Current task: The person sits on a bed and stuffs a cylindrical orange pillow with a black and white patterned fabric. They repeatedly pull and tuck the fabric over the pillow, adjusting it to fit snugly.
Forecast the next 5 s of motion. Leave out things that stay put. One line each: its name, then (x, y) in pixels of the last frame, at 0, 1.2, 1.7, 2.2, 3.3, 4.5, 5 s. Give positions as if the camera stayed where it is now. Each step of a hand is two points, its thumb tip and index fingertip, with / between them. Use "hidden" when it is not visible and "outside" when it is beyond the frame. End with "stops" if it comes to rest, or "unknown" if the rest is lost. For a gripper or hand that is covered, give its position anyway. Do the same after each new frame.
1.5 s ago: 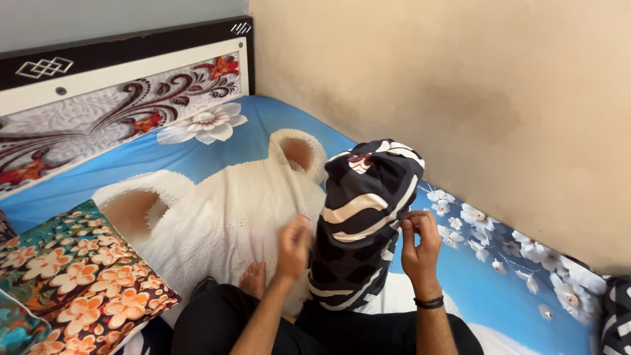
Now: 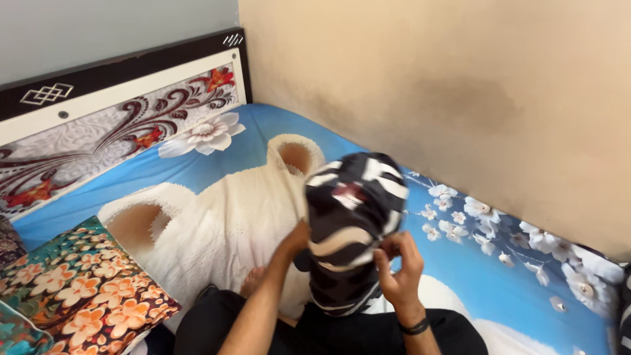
left hand: (330, 226)/(329, 204) (320, 229)/(320, 244) (310, 243)/(312, 252) (321, 282)/(293, 245) (304, 196)/(303, 200) (340, 185)/(348, 185) (296, 175)/(306, 170)
right hand: (378, 252)/(387, 254) (364, 263)/(372, 272) (360, 267)/(361, 265) (396, 193)/(382, 181) (408, 222)/(406, 230) (416, 226)/(414, 237) (406, 210)/(407, 180)

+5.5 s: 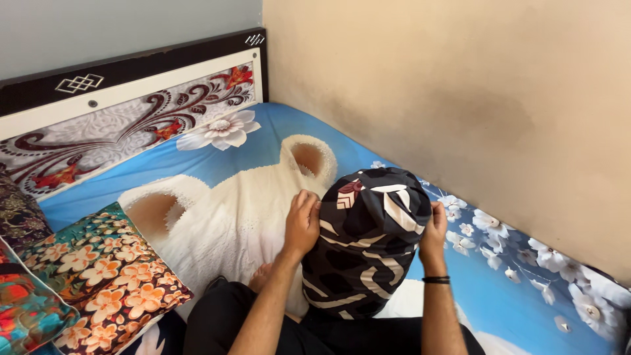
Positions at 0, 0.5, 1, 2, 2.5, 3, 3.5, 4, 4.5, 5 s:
bolster pillow in black and white patterned cover: (363, 243) (363, 243) (359, 240) (356, 228) (360, 238) (363, 229) (348, 257) (344, 249) (342, 250) (340, 254)
left hand: (319, 203)/(318, 205) (315, 208)/(315, 211) (313, 173)/(325, 175) (330, 163)/(330, 147) (343, 204)/(329, 174) (329, 217)/(317, 190) (318, 208)/(310, 208) (335, 199)/(330, 186) (331, 195)/(329, 198) (305, 205)/(306, 201)
right hand: (426, 206)/(423, 209) (428, 214)/(426, 217) (374, 244)/(381, 226) (383, 225)/(384, 223) (410, 194)/(410, 182) (412, 221)/(412, 205) (385, 218)/(386, 217) (360, 200)/(360, 196) (362, 202)/(364, 203) (378, 212)/(378, 211)

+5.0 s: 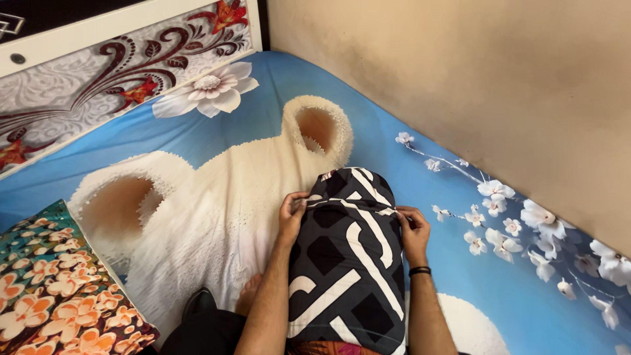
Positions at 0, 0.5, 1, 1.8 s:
bolster pillow in black and white patterned cover: (348, 266) (350, 267) (349, 264) (334, 266)
left hand: (305, 201)/(306, 196) (309, 197)/(313, 203) (308, 194)/(311, 187) (317, 219)/(315, 216)
right hand: (399, 215)/(398, 212) (408, 204)/(404, 213) (407, 210)/(400, 209) (325, 194)/(321, 177)

